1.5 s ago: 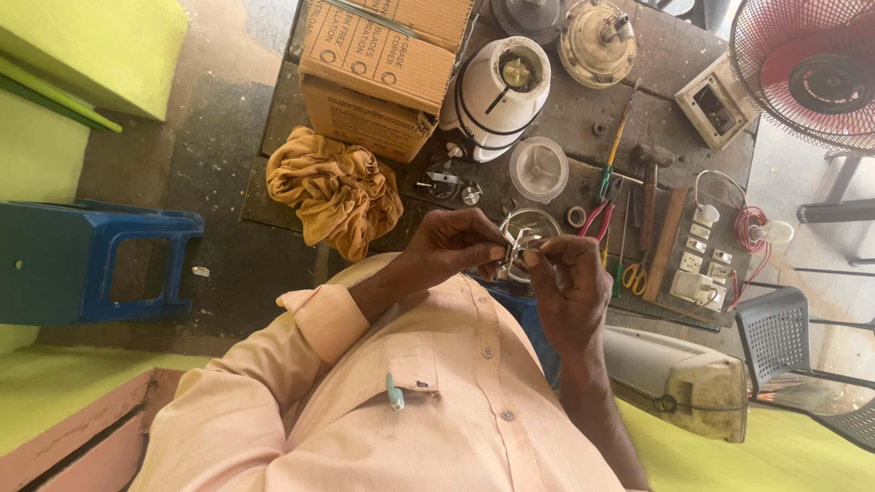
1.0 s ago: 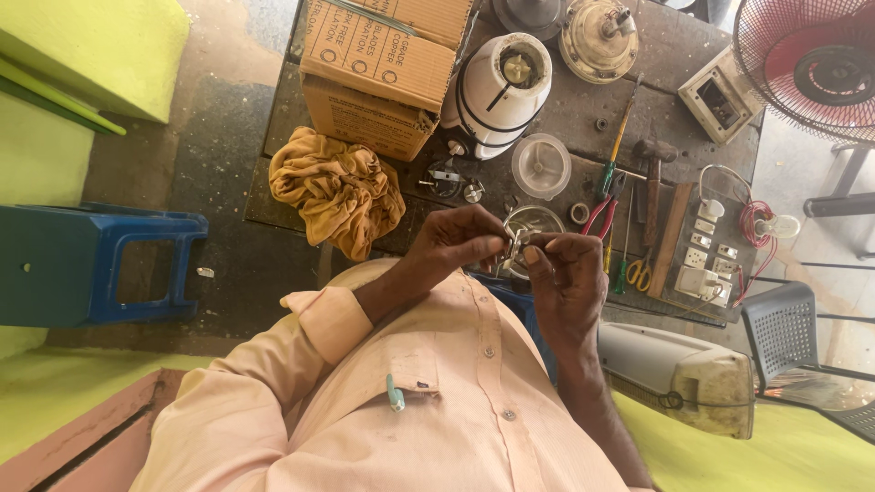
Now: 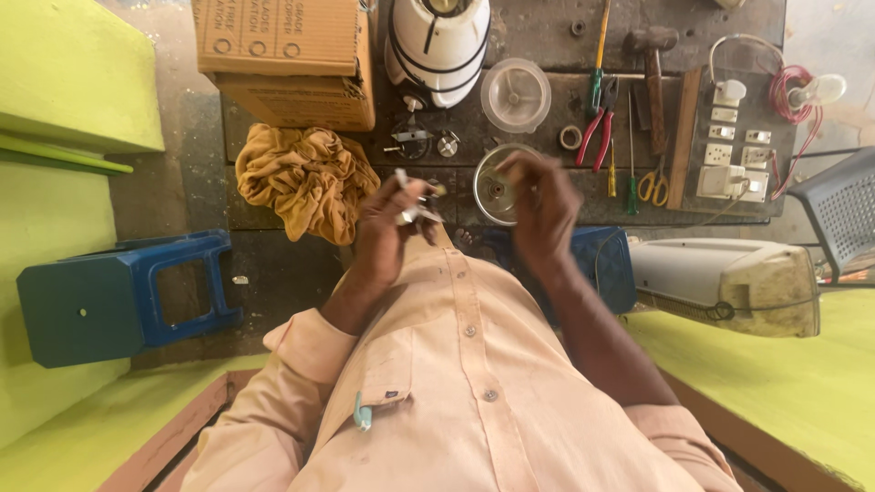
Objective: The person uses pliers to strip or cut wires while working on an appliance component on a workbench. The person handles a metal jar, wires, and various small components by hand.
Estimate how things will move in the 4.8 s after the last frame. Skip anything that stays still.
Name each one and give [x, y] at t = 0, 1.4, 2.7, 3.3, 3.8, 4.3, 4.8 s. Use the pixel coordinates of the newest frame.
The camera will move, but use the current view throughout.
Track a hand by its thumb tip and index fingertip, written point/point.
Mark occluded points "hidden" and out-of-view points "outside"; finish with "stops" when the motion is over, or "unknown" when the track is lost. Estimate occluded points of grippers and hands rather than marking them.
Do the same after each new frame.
metal mixer blade assembly: [414, 208] [408, 140] [484, 118] [473, 128] [468, 138] [462, 137] [463, 155]
red-handled pliers: [599, 130] [655, 99] [525, 199] [519, 206] [510, 207] [501, 209] [499, 229]
left hand: [415, 188]/[425, 193] [394, 122]/[414, 120] [486, 122]/[476, 124] [486, 135]/[476, 131] [479, 143]/[470, 136] [481, 125]/[461, 136] [470, 147]/[468, 151]
right hand: [513, 170]/[515, 169] [646, 106]/[638, 107] [544, 279]/[527, 216] [536, 283]/[514, 228] [529, 287]/[506, 215] [516, 267]/[517, 185] [529, 299]/[495, 234]

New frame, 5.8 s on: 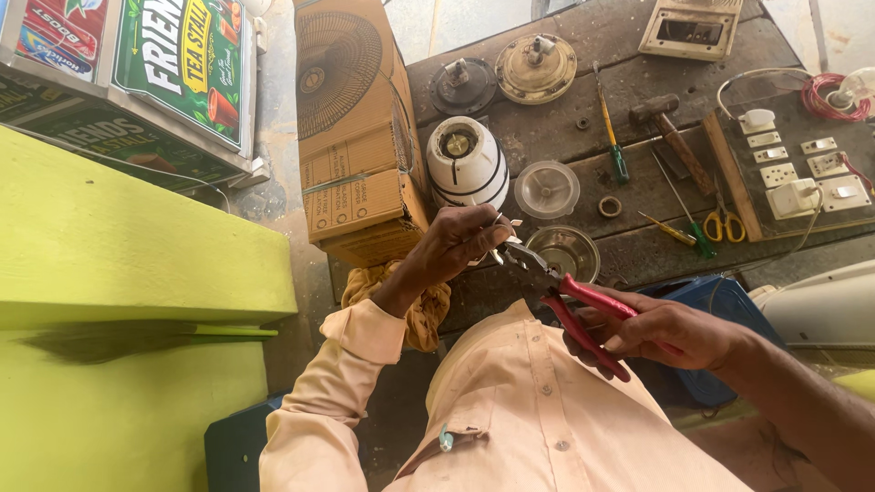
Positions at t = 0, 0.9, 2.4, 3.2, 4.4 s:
metal mixer blade assembly: [502, 238] [493, 239] [500, 253] [499, 252] [476, 247]
red-handled pliers: [561, 288] [551, 285] [559, 305] [557, 300] [630, 254]
left hand: [503, 234]/[506, 235] [499, 224]/[496, 240] [501, 248]/[499, 254] [500, 240]/[507, 246] [462, 253]/[468, 244]
right hand: [610, 344]/[552, 307] [583, 346]/[557, 276] [604, 361]/[546, 314] [602, 358]/[555, 326] [630, 288]/[636, 244]

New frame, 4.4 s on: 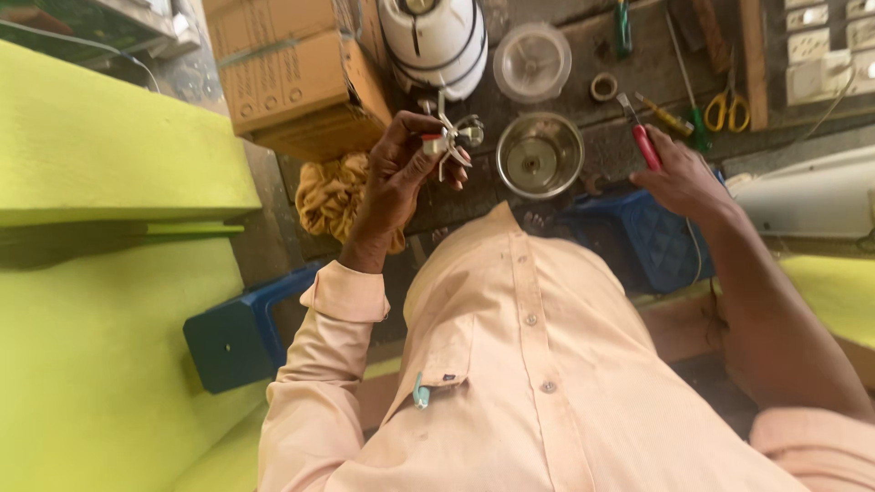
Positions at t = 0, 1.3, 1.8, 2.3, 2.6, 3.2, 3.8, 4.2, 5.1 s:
metal mixer blade assembly: [453, 138] [525, 194] [535, 205] [531, 220] [534, 225] [527, 199] [532, 203] [536, 198] [550, 201]
red-handled pliers: [641, 137] [648, 188] stops
small red sleeve cap: [431, 138] [503, 198] [515, 216] [516, 224] [517, 229] hidden hidden hidden [516, 200]
left hand: [434, 148]/[441, 132] [517, 207]/[516, 191] [523, 227]/[522, 209] [516, 242]/[520, 224] [512, 241]/[519, 225] [509, 224]/[522, 213] [514, 226]/[526, 208] [520, 222]/[527, 208] [513, 203]/[517, 196]
right hand: [632, 177]/[650, 122] [546, 204]/[521, 156] [543, 228]/[533, 179] [540, 239]/[532, 197] [540, 239]/[533, 204] [541, 208]/[530, 187] [538, 201]/[528, 192] [545, 197]/[539, 189] [563, 215]/[563, 188]

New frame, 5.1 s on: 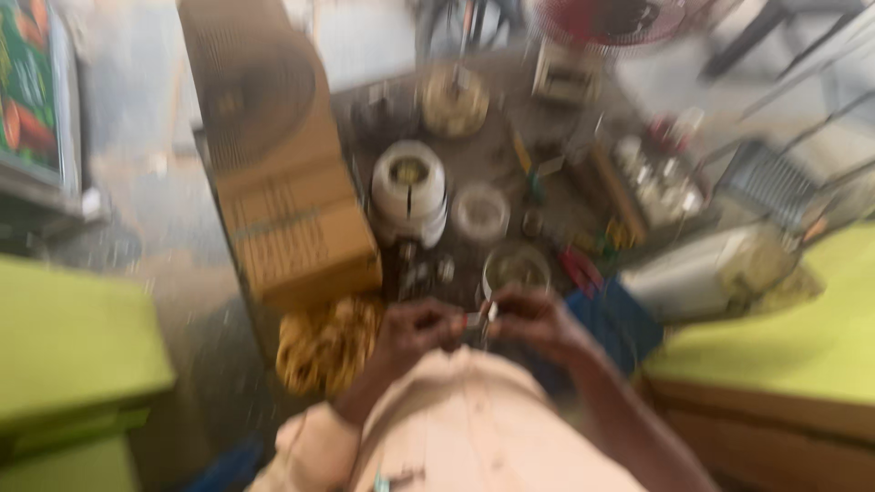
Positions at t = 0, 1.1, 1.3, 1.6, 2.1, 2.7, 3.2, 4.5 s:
metal mixer blade assembly: [483, 320] [527, 322] [518, 315] [501, 322] [497, 321] hidden hidden hidden
steel mixer jar with blue base: [515, 273] [515, 273] [515, 273] [515, 273] [515, 273] [515, 273] [515, 273] [472, 307]
small red sleeve cap: [458, 323] [403, 346] [395, 358] [387, 372] [383, 372] [380, 373] [380, 376] [397, 364]
left hand: [456, 325]/[457, 320] [400, 352]/[400, 343] [390, 366]/[388, 357] [383, 377]/[382, 368] [379, 378]/[377, 371] [377, 380]/[374, 372] [377, 380]/[375, 374] [397, 366]/[397, 360]
right hand: [494, 329]/[489, 310] [538, 334]/[538, 310] [524, 327]/[523, 305] [509, 332]/[499, 314] [507, 327]/[495, 313] [504, 327]/[495, 318] stops

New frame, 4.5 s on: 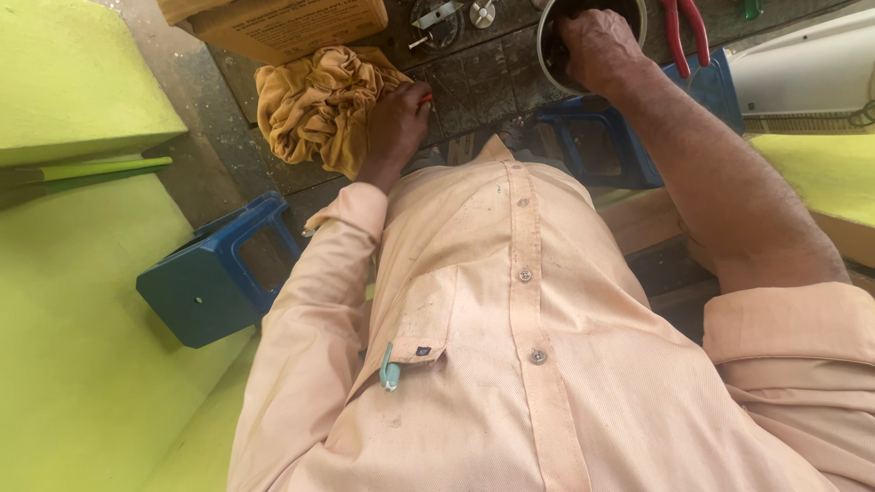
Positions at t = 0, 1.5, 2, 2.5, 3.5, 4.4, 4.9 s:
steel mixer jar with blue base: [588, 38] [608, 50] [725, 72] [793, 106] [850, 158] [787, 101] [816, 110]
left hand: [426, 102]/[426, 92] outside outside [718, 111]/outside [730, 74]/[773, 2] [687, 23]/outside [690, 62]/outside
right hand: [575, 56]/[569, 38] [560, 86]/[568, 47] [709, 27]/[649, 4] [729, 31]/outside [776, 39]/[702, 20] [714, 8]/outside outside

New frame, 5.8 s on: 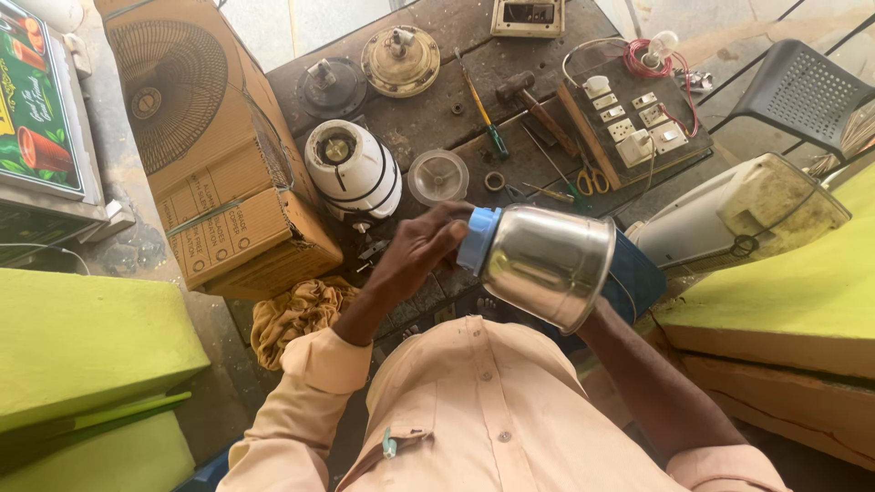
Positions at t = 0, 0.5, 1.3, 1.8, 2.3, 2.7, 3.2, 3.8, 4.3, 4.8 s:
steel mixer jar with blue base: [540, 261] [548, 271] [540, 278] [489, 256] [491, 264] [493, 261] [506, 268] [548, 276] [533, 279] [527, 283]
left hand: [460, 229]/[468, 210] [517, 309]/[505, 209] [532, 301]/[519, 215] [418, 199]/[462, 191] [420, 198]/[468, 197] [428, 200]/[479, 204] [439, 215]/[478, 218] [548, 318]/[499, 219] [545, 318]/[504, 217] [542, 305]/[510, 223]
right hand: [537, 223]/[509, 227] [547, 224]/[508, 219] [534, 230]/[495, 224] [518, 299]/[504, 281] [542, 281]/[545, 252] [514, 281]/[505, 252] [502, 279]/[491, 260] [510, 272]/[505, 246] [514, 277]/[509, 247] [507, 288]/[502, 252]

